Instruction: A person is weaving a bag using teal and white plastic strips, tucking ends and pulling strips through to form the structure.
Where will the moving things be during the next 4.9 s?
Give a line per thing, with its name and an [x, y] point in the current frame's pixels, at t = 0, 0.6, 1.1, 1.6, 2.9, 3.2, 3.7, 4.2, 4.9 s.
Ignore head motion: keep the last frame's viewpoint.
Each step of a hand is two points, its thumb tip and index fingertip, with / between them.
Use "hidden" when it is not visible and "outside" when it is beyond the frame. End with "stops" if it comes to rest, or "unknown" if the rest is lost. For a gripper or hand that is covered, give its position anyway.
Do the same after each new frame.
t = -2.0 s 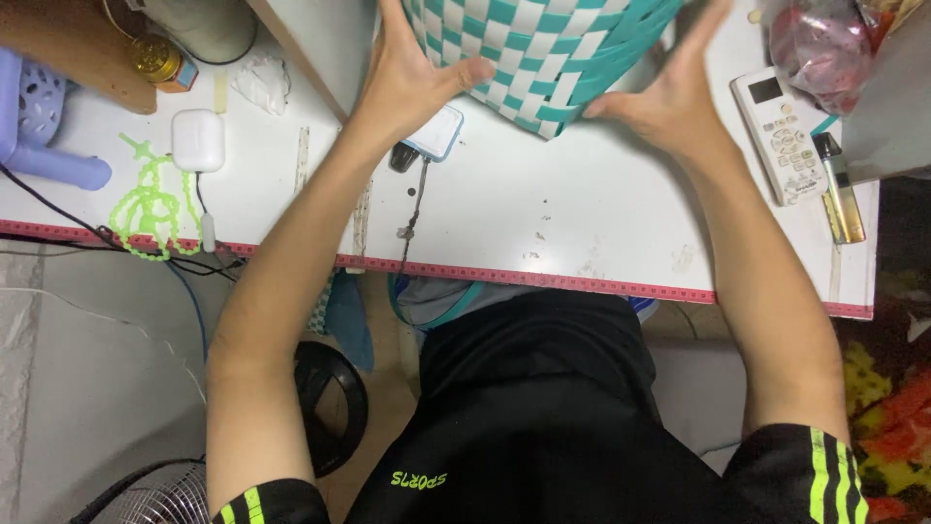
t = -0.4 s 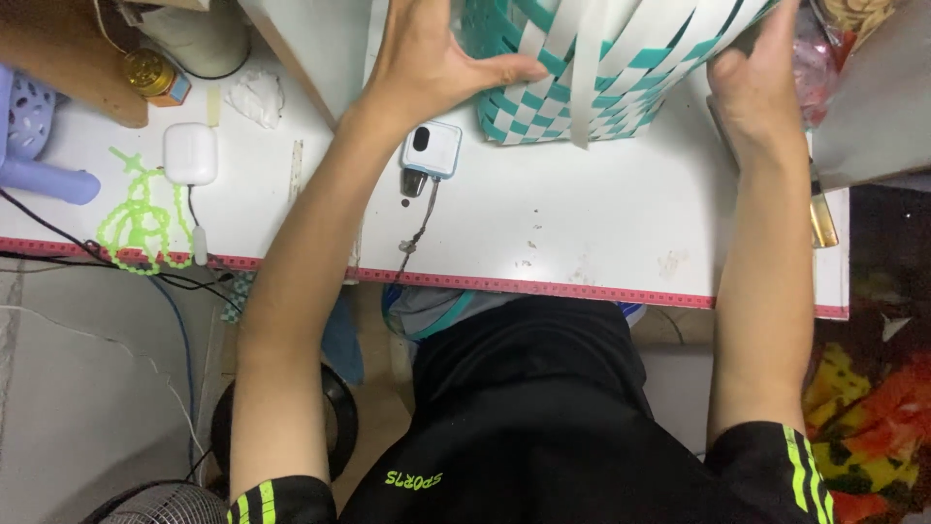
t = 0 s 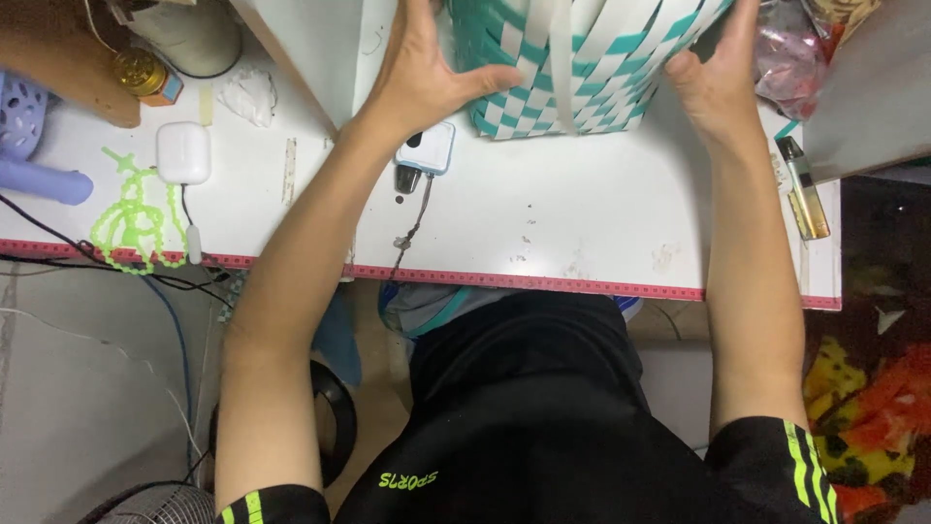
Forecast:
teal and white woven bag: [575, 55] outside outside outside outside outside outside outside outside

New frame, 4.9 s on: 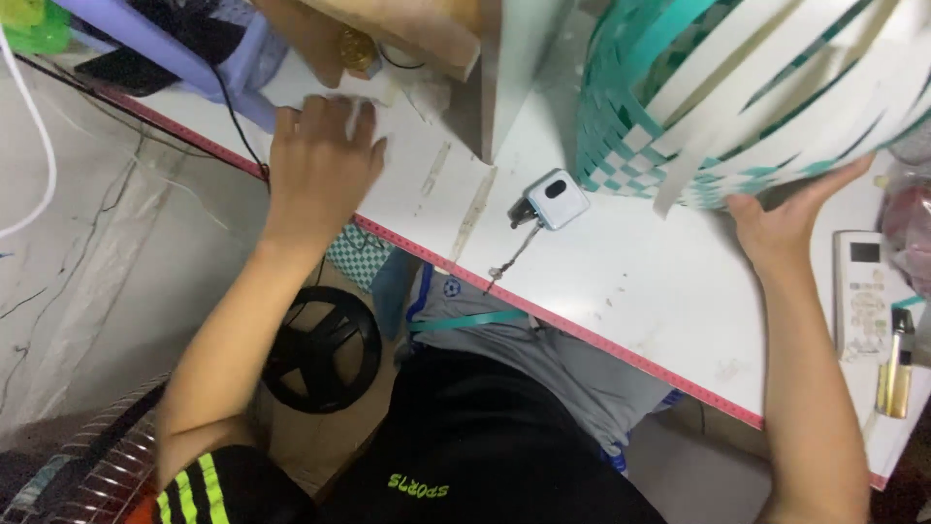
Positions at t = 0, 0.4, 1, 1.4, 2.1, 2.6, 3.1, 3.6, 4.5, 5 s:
teal and white woven bag: [727, 102] [677, 171] stops
white earbuds case: hidden hidden [580, 340] [575, 339] [582, 362] [586, 364] [619, 365] [804, 352] [812, 333] [814, 339]
white and blue device with lanyard: [557, 199] [557, 199] [557, 199] [557, 199] [557, 199] [557, 199] [557, 199] [557, 199] [557, 199] [501, 193]
left hand: [376, 130]/[361, 105] [370, 145]/[376, 106] [572, 365]/[588, 305] [571, 350]/[564, 321] [576, 384]/[582, 336] [572, 365]/[581, 353] outside/[578, 516] outside/[464, 523] [490, 420]/[445, 428] [496, 222]/[515, 200]
right hand: [738, 200]/[871, 155] [754, 188]/[911, 153] [584, 347]/[584, 336] [593, 349]/[599, 323] [611, 374]/[591, 349] [607, 366]/[589, 342] [645, 372]/[619, 353] [800, 353]/[816, 346] [792, 323]/[815, 321] [738, 230]/[878, 162]

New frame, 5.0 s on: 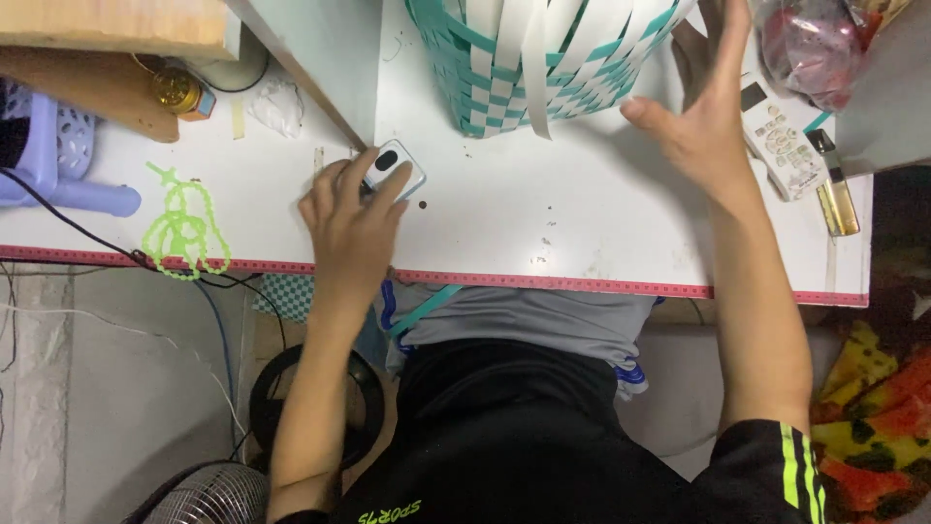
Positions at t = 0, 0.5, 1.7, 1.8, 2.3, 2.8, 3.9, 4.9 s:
teal and white woven bag: [541, 58] [540, 57] [532, 54] [532, 54] [532, 54] [532, 54] [577, 44] [610, 54]
white and blue device with lanyard: [394, 170] [386, 183] [397, 182] [398, 182] [535, 247] [611, 478] [684, 491] [715, 338]
left hand: [400, 201]/[406, 170] [386, 218]/[367, 203] [433, 138]/[400, 84] [410, 171]/[392, 140] [516, 265]/[524, 247] [460, 154]/[357, 35] outside [524, 51]/outside
right hand: [626, 102]/outside [655, 59]/outside [767, 161]/[768, 146] [715, 160]/[716, 145] [575, 256]/[567, 229] [620, 503]/[586, 427] [685, 483]/[678, 467] [722, 344]/[706, 360]

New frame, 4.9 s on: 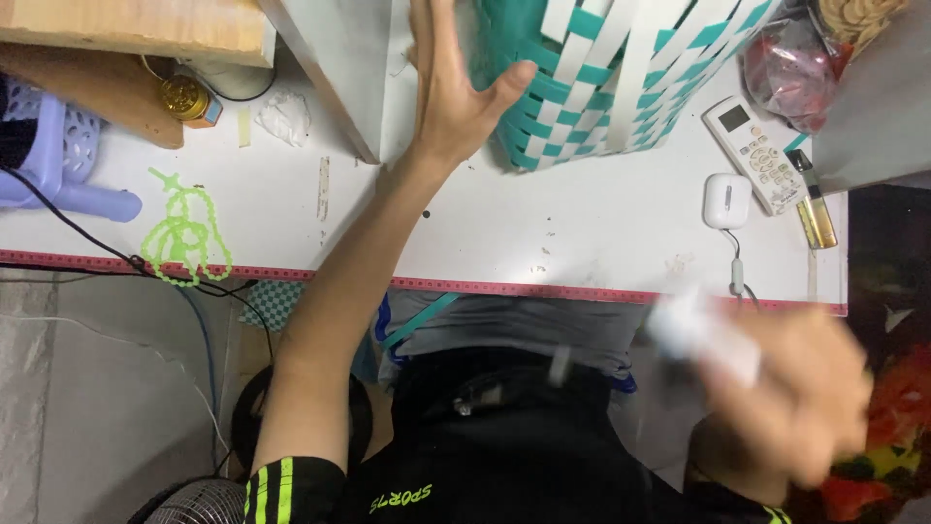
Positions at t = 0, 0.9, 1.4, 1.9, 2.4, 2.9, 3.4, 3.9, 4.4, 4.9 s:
teal and white woven bag: [604, 73] [637, 62] [647, 58] [657, 70] [661, 68] [652, 75] [653, 70] [660, 75] [669, 54] [627, 63]
white and blue device with lanyard: [706, 335] hidden hidden hidden [745, 150] stops
left hand: [525, 67]/outside [578, 103]/[576, 118] [591, 101]/[593, 79] [590, 114]/[594, 109] [616, 87]/[637, 96] [590, 97]/[623, 100] [590, 107]/[600, 104] [617, 102]/[609, 111] [650, 23]/[621, 17] [593, 111]/outside
right hand: [712, 340]/[698, 356] [658, 47]/[663, 58] [640, 66]/[652, 87] [645, 64]/[640, 86] [700, 46]/[722, 51] [772, 84]/[706, 115] [774, 71]/[708, 88] [715, 45]/[694, 57] [585, 129]/[790, 46] [642, 115]/[800, 17]

